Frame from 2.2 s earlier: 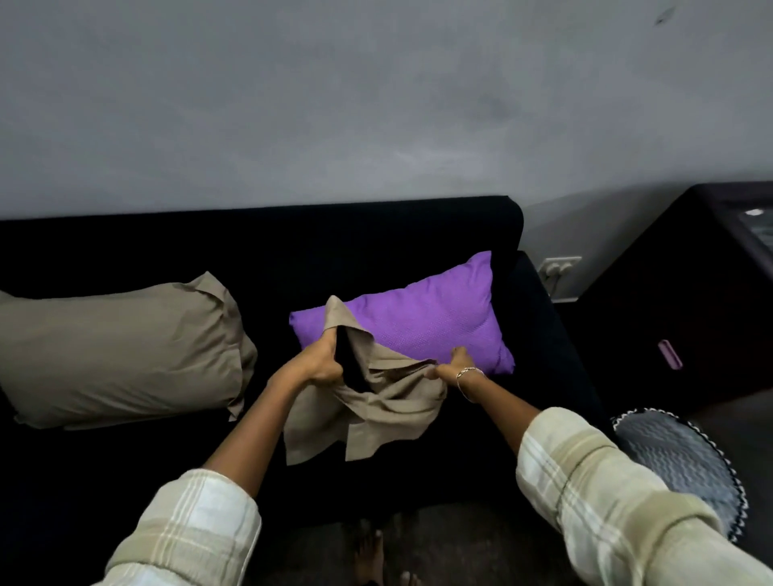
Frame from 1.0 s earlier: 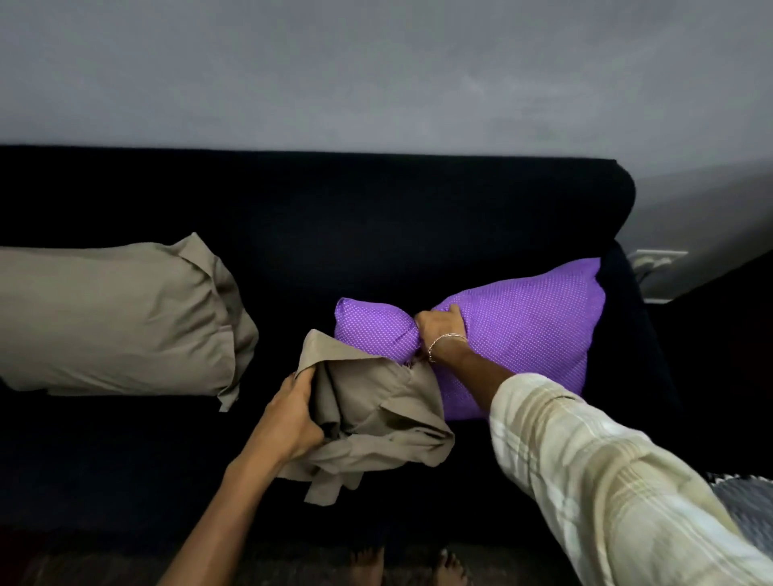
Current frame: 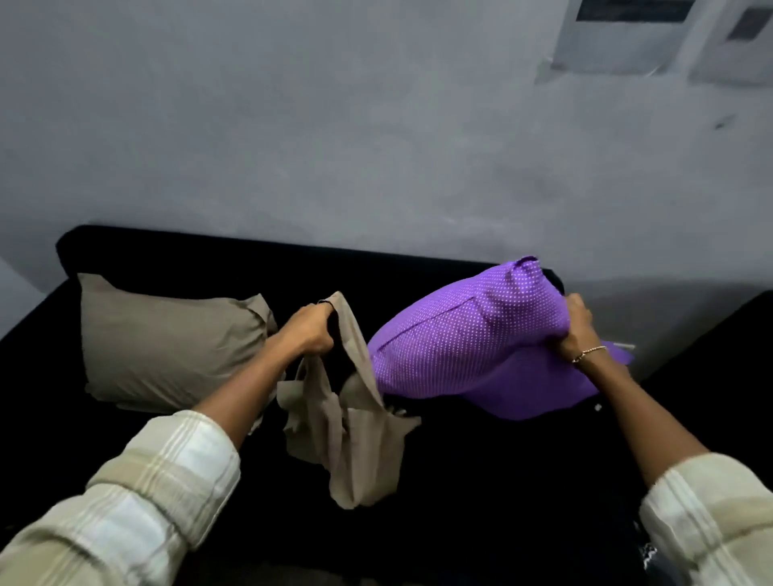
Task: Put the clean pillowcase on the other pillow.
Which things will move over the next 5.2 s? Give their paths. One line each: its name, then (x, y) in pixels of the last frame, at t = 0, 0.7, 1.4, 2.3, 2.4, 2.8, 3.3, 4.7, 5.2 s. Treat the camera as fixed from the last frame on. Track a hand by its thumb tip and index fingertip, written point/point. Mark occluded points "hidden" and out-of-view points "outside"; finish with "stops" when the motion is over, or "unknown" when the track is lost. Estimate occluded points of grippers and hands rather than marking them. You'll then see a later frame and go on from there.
purple dotted pillow: (495, 344) (529, 376) (506, 401) (444, 442) (444, 442) (440, 420) (467, 400) (494, 405) (495, 402)
beige striped pillowcase: (348, 417) (367, 357) (371, 347) (441, 269) (446, 269) (413, 268) (399, 281) (421, 297) (438, 278)
left hand: (323, 343)/(330, 315) (384, 310)/(402, 256) (410, 292)/(419, 272) (482, 369)/(442, 338) (474, 379)/(438, 343) (400, 362)/(402, 336) (408, 403)/(408, 396) (373, 377)/(362, 361) (378, 357)/(379, 360)
right hand: (543, 316)/(550, 321) (557, 336)/(545, 316) (491, 351)/(450, 296) (442, 304)/(449, 293) (446, 310)/(453, 304) (500, 310)/(515, 307) (475, 338)/(495, 336) (475, 313)/(478, 304) unknown

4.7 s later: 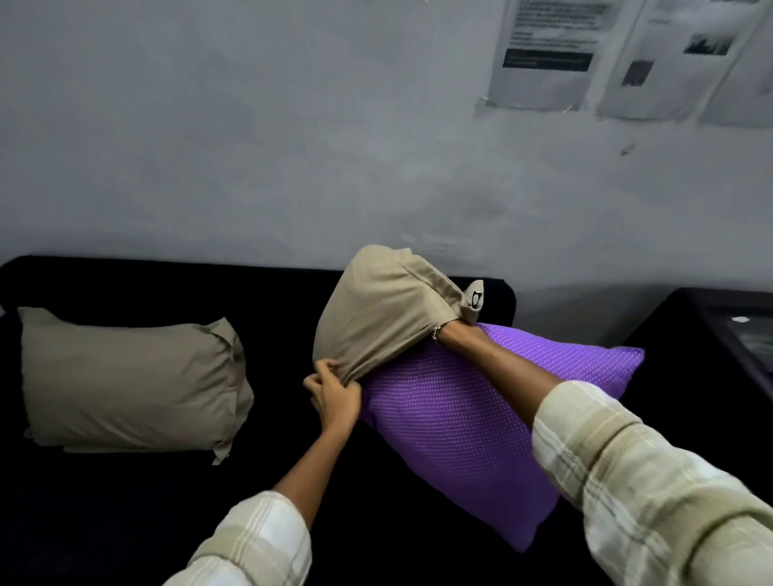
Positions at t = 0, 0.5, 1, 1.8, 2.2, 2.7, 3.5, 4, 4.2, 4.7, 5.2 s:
purple dotted pillow: (459, 405) (459, 402) (460, 400) (430, 427) (432, 432) (423, 421) (424, 397) (422, 386) (420, 365) (436, 343) (416, 332)
beige striped pillowcase: (386, 308) (401, 290) (400, 297) (359, 302) (383, 319) (337, 314) (344, 319) (356, 337) (356, 392) (385, 324) (419, 426)
left hand: (346, 387)/(334, 373) (350, 367)/(351, 370) (389, 380)/(383, 380) (367, 338)/(374, 338) (367, 333)/(369, 331) (407, 345)/(388, 332) (407, 344)/(402, 318) (440, 306)/(428, 289) (410, 310)/(383, 290) (379, 396)/(382, 397) (370, 315)/(357, 331)

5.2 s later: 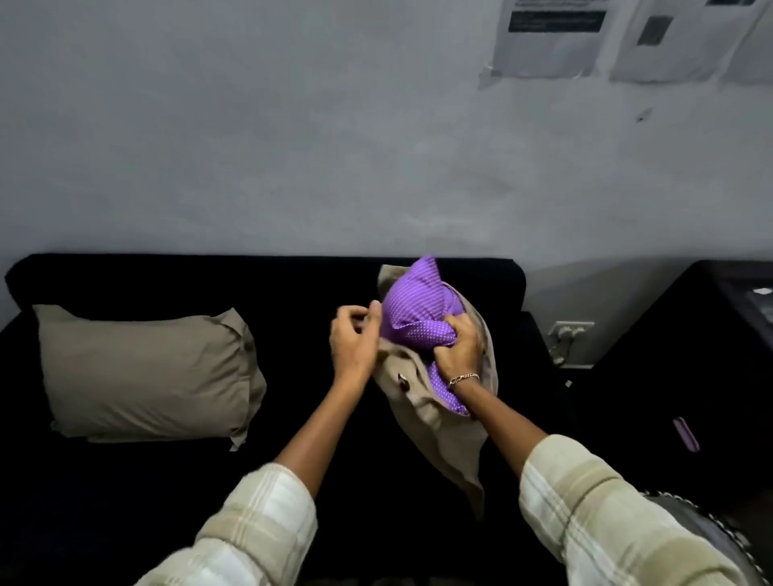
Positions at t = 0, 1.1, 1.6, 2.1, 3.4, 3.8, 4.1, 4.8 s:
purple dotted pillow: (423, 317) (398, 339) hidden hidden hidden hidden hidden hidden
beige striped pillowcase: (429, 411) (373, 388) (369, 395) (383, 407) (378, 420) (371, 405) (367, 399) (365, 408)
left hand: (375, 301)/(363, 317) (329, 324)/(335, 315) (386, 340)/(373, 345) (314, 367)/(287, 368) (306, 354)/(293, 356) (359, 394)/(336, 355) (342, 395)/(323, 344) (320, 352)/(306, 369)
right hand: (443, 348)/(436, 338) (411, 376)/(426, 383) (414, 354)/(435, 360) (458, 363)/(471, 380) (403, 407)/(414, 361) (406, 399)/(424, 354) (427, 406)/(452, 360) (431, 345)/(443, 345)

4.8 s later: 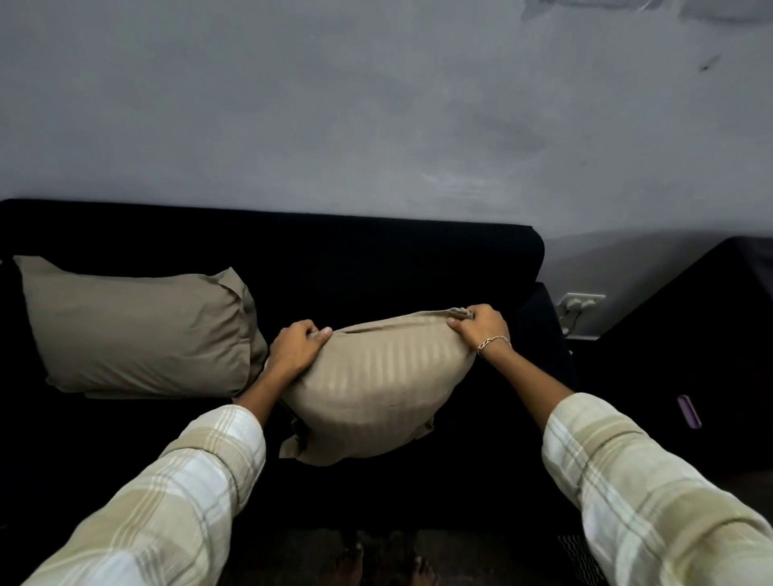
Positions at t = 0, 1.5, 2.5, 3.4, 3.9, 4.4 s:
beige striped pillowcase: (377, 384) (400, 350) (407, 330) (395, 338) (395, 330) (395, 329)
left hand: (329, 324)/(314, 341) (300, 307)/(300, 318) (354, 296)/(348, 290) (318, 323)/(315, 303) (369, 349)/(360, 309) (346, 317)/(328, 290)
right hand: (449, 321)/(462, 321) (484, 320)/(488, 305) (462, 333)/(500, 303) (468, 335)/(469, 311) (438, 361)/(445, 310) (459, 302)/(470, 303)

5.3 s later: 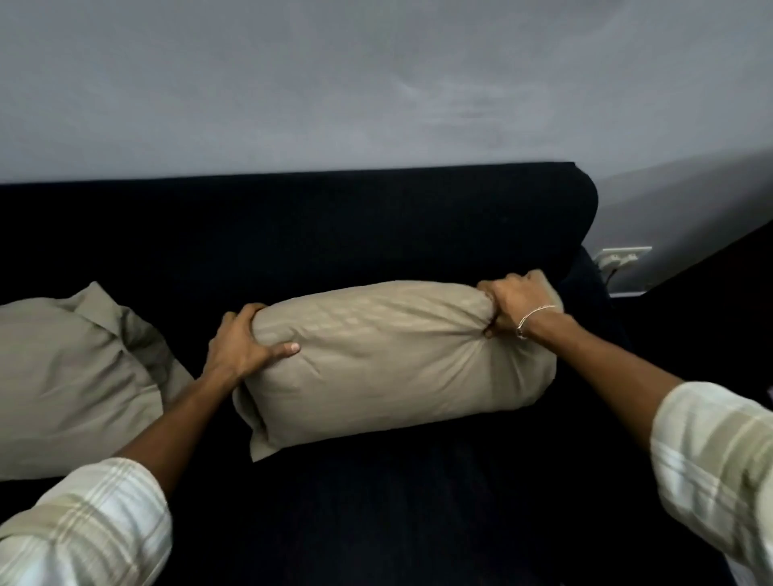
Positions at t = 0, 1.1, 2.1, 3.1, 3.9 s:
beige striped pillowcase: (389, 359) (404, 353) (404, 360) (401, 364) (391, 371)
left hand: (299, 345)/(266, 309) (360, 406)/(327, 328) (351, 336)/(317, 299) (347, 350)/(314, 315) (337, 370)/(319, 337)
right hand: (486, 336)/(487, 298) (485, 381)/(513, 304) (455, 312)/(473, 284) (530, 282)/(532, 308) (453, 354)/(473, 319)

